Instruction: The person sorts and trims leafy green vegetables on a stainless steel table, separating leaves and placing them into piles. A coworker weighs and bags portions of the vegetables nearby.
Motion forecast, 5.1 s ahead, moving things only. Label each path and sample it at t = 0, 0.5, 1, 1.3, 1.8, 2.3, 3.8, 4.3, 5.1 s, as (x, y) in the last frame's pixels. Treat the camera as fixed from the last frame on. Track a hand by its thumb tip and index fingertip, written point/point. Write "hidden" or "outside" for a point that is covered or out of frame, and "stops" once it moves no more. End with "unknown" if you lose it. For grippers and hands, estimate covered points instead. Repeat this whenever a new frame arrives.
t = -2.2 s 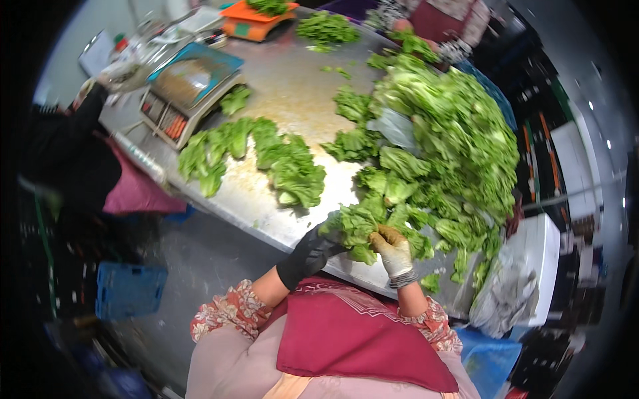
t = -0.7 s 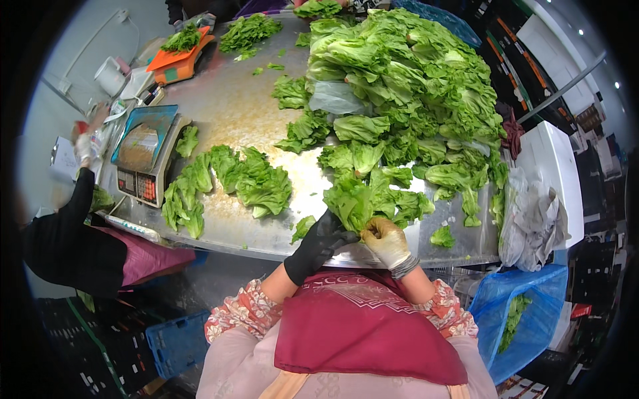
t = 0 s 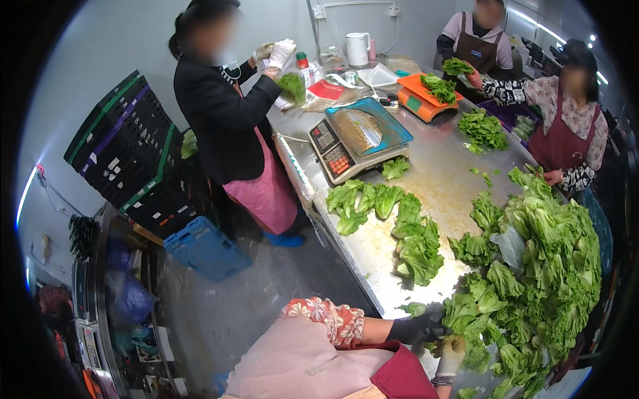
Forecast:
small green lettuce head: (462, 313) (464, 318) (461, 312) (468, 310) (476, 316) (470, 316) (469, 323) (476, 300) hidden
left hand: (445, 331)/(456, 324) (449, 342)/(459, 328) (437, 335)/(443, 332) (442, 337)/(448, 327) (452, 339)/(461, 325) (442, 332)/(447, 326) (441, 339)/(451, 330) (454, 322)/(460, 315) (425, 242)/(427, 217)
right hand: (446, 340)/(446, 340) (447, 346)/(447, 342) (453, 347)/(449, 345) (454, 349)/(459, 345) (444, 340)/(448, 338) (440, 342)/(440, 340) (453, 346)/(449, 346) (468, 360)/(469, 357) (471, 311)/(495, 300)

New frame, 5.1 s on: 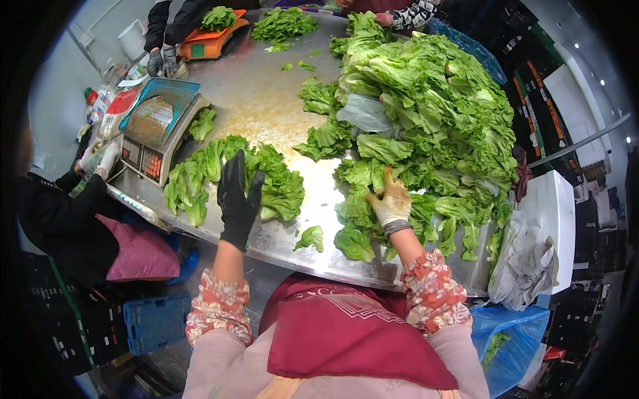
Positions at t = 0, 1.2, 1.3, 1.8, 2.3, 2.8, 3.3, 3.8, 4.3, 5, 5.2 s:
ruffled lettuce head: (382, 180) (360, 217) (363, 218) (352, 227) (353, 229) (344, 224) (355, 220) (358, 215) (353, 211) (328, 182) (346, 204)
pale-stemmed lettuce head: (384, 150) (384, 150) (384, 150) (384, 150) (384, 150) (384, 150) (384, 150) (384, 150) (384, 150) (384, 150) (371, 145)
left hand: (261, 177)/(243, 154) (330, 220)/(345, 220) (327, 218)/(342, 218) (342, 232)/(350, 219) (339, 235)/(350, 225) (329, 229)/(339, 219) (348, 242)/(354, 229) (358, 242)/(361, 220) (348, 234)/(348, 211) (325, 210)/(324, 190) (334, 229)/(328, 204)
right hand: (373, 196)/(390, 170) (372, 240)/(375, 222) (375, 237)/(374, 224) (363, 243)/(364, 239) (367, 240)/(365, 242) (392, 236)/(389, 229) (392, 234)/(385, 227) (359, 245)/(366, 226) (362, 238)/(359, 229) (382, 169)/(388, 150) (365, 164)/(376, 148)

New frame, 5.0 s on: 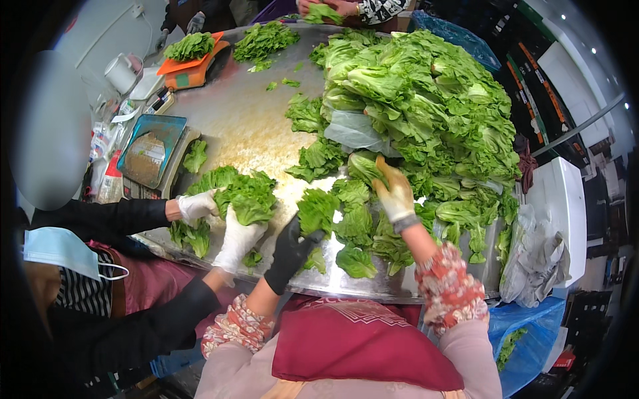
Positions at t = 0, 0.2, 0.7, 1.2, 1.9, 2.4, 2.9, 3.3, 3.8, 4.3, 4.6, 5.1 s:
small green lettuce head: (252, 257) (252, 257) (252, 257) (252, 257) (252, 257) (252, 257) (252, 257) (239, 253) (239, 248) (246, 200) (253, 188) (253, 188)
ruffled lettuce head: (318, 210) (340, 228) (225, 181) (221, 180) (221, 180) (221, 180) (221, 180) hidden hidden hidden hidden hidden
pale-stemmed lettuce head: (365, 167) (359, 166) (361, 192) (339, 224) (340, 240) (328, 251) (325, 255) (306, 268) (320, 267) (319, 270) (323, 266) (444, 243)
bunch of loose lettuce leaves: (391, 242) (391, 242) (391, 242) (391, 242) (391, 242) (391, 242) (391, 242) (391, 242) (391, 242) (391, 242) (391, 242) (427, 221)
left hand: (320, 235)/(317, 214) (332, 251)/(325, 227) (243, 192)/(224, 185) (272, 179)/(273, 167) (212, 235)/(182, 210) (198, 229)/(181, 208) (195, 242)/(184, 232) (243, 274)/(243, 262) (240, 264)/(239, 250) (235, 216)/(237, 207) (277, 242)/(272, 230) (368, 264)/(372, 249)
right hand: (376, 184)/(380, 163) (360, 178)/(371, 160) (366, 203)/(374, 179) (347, 235)/(348, 207) (352, 250)/(351, 225) (344, 257)/(342, 233) (336, 264)/(334, 236) (318, 278)/(311, 255) (330, 278)/(327, 258) (328, 281)/(325, 259) (326, 281)/(326, 258) (426, 249)/(434, 243)

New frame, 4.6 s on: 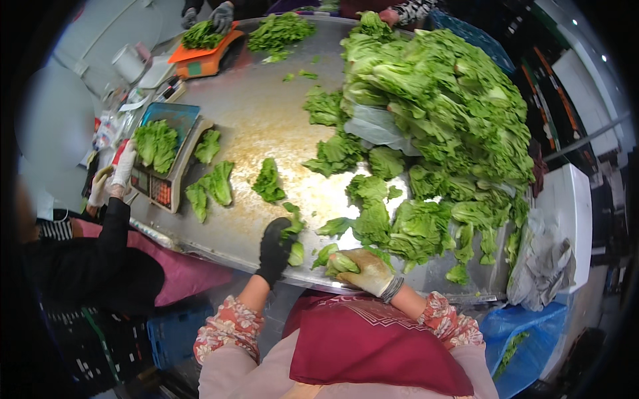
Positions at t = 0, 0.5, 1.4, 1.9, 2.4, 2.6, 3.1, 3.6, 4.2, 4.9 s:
pale-stemmed lettuce head: (341, 263) (461, 243) (425, 211) (376, 187) stops
bunch of loose lettuce leaves: (419, 229) (432, 229) (433, 256) (436, 251) (450, 249) (450, 248) (457, 242) (458, 242) (469, 227) (534, 297)
left hand: (292, 236)/(287, 223) (382, 262)/(388, 246) (365, 252)/(367, 233) (393, 266)/(399, 256) (394, 265)/(393, 255) (393, 267)/(395, 250) (393, 266)/(408, 237) (419, 270)/(431, 231) (449, 231)/(451, 200) (407, 237)/(416, 218)
right hand: (342, 277)/(342, 255) (439, 248)/(447, 243) (429, 217)/(424, 203) (422, 247)/(431, 229) (494, 216)/(503, 220) (497, 227)/(501, 225) (502, 247)/(505, 239) (445, 252)/(455, 243) (429, 219)/(437, 209) (534, 303)/(536, 282)

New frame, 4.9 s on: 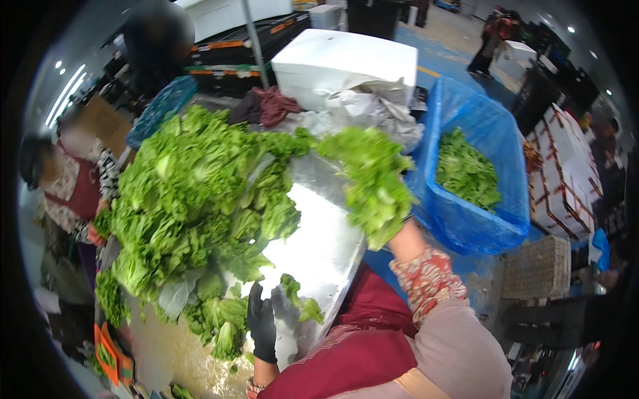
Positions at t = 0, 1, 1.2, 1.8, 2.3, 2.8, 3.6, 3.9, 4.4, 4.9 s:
flat leafy lettuce piece: (230, 324) (230, 324) (230, 324) (230, 324) (242, 303) (243, 315) (247, 322) (247, 326) (216, 349) (209, 367)
small lettuce leaf scraps: (303, 302) (303, 302) (303, 302) (297, 287) hidden hidden hidden hidden hidden hidden
left hand: (268, 303)/(256, 287) (299, 330)/(289, 318) (296, 345)/(287, 337) (260, 338)/(251, 331) (235, 311)/(232, 296) (239, 331)/(244, 313) (265, 334)/(260, 319) (263, 341)/(257, 334) (231, 364)/(229, 358) (223, 368)/(214, 364)
right hand: (394, 162)/(371, 152) (262, 278)/(250, 236) (263, 254)/(252, 234) (299, 288)/(293, 284) (462, 147)/(460, 126) (269, 308)/(262, 299) (271, 314)/(272, 326) (271, 317)/(271, 321) (276, 296)/(273, 296) (283, 226)/(269, 213)

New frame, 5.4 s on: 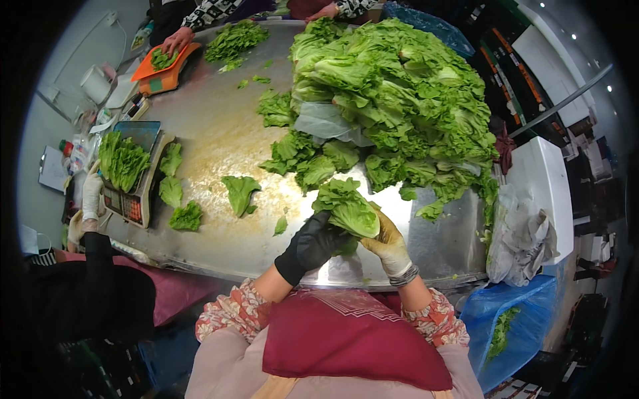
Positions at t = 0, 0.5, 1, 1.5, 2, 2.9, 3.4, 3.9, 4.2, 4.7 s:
compact romaine lettuce head: (348, 208) (330, 217) (329, 218) (357, 209) (295, 197) hidden hidden (221, 188) stops
large leafy lettuce head: hidden hidden hidden hidden hidden hidden (334, 49) (275, 116) (320, 173) (335, 201)
left hand: (323, 214)/(344, 209) (332, 237)/(341, 218) (329, 236)/(336, 221) (338, 246)/(343, 223) (297, 216)/(289, 193) (283, 139)/(265, 103) (322, 70)/(321, 46) (278, 135)/(293, 124) (332, 214)/(336, 196) (310, 236)/(310, 227)
right hand: (365, 239)/(370, 205) (355, 244)/(358, 227) (362, 240)/(364, 231) (363, 235)/(343, 234) (353, 245)/(335, 249) (343, 232)/(333, 230) (364, 233)/(357, 230) (355, 221)/(349, 214) (338, 210)/(344, 194) (364, 223)/(338, 225)

